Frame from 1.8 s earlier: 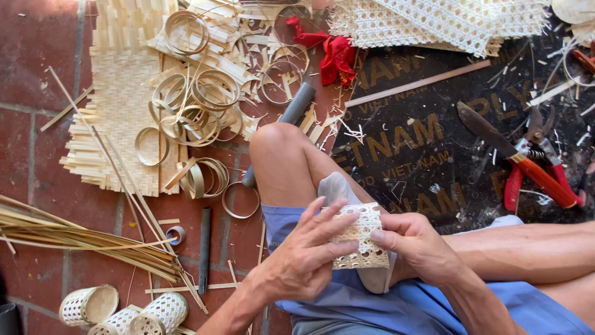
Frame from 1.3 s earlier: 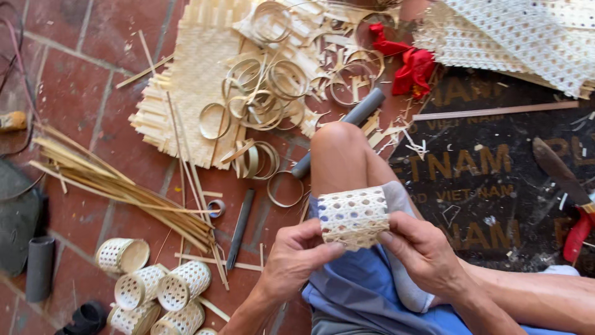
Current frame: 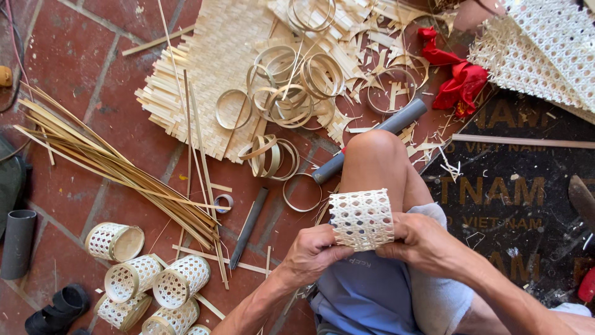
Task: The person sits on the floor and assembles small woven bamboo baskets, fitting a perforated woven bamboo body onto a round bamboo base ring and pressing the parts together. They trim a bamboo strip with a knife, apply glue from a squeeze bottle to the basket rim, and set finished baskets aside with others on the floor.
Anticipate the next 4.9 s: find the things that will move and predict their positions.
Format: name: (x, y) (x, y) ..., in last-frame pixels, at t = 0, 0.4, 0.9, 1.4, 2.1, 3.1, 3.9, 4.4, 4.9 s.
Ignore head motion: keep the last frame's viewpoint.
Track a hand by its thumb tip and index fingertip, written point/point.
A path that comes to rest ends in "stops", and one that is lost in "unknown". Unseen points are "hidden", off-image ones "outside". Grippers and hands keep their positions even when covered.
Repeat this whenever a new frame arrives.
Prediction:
perforated woven bamboo basket body: (362, 220) (342, 242) (363, 234) (348, 217) (348, 220) (349, 231) (351, 240) (353, 245) (373, 253)
thin bamboo ring: (390, 90) (390, 90) (390, 90) (390, 80) (500, 150) (359, 233) (362, 239) (356, 246) (380, 261)
left hand: (349, 253)/(353, 241) (369, 279)/(341, 236) (368, 241)/(346, 205) (359, 240)/(324, 186) (361, 244)/(324, 194) (372, 243)/(320, 216) (372, 253)/(344, 243) (372, 255)/(333, 250) (391, 255)/(351, 240)
right hand: (380, 253)/(367, 237) (357, 262)/(351, 260) (368, 198)/(368, 213) (385, 97)/(388, 99) (507, 166)/(512, 157) (389, 238)/(393, 216) (381, 240)/(387, 231) (367, 217)/(359, 206) (402, 236)/(401, 222)

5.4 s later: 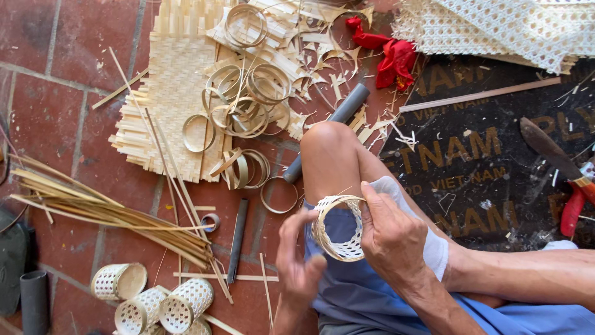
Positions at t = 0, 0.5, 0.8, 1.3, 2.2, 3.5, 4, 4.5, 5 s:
perforated woven bamboo basket body: (340, 229) (344, 231) (345, 234) (345, 232) (413, 226) (329, 261) (235, 234) (377, 205) (444, 194)
thin bamboo ring: (343, 228) (344, 227) (344, 228) (344, 228) (413, 235) hidden (247, 227) (395, 220) (443, 196)
thin bamboo ring: (279, 195) (279, 195) (279, 195) (279, 195) (279, 195) (279, 195) (289, 210) (457, 198) (570, 180)
left hand: (328, 251)/(313, 210) (317, 222)/(330, 201) (320, 224)/(334, 199) (319, 207)/(331, 199) (432, 264)/(372, 183) (295, 275)/(298, 263) (213, 275)/(209, 266) (342, 206)/(345, 192) (420, 229)/(434, 220)
right hand: (363, 204)/(365, 184) (348, 207)/(342, 200) (348, 210)/(344, 193) (351, 202)/(341, 195) (457, 246)/(445, 206) (324, 185)/(318, 179) (303, 191)/(298, 191) (532, 208)/(501, 184) outside

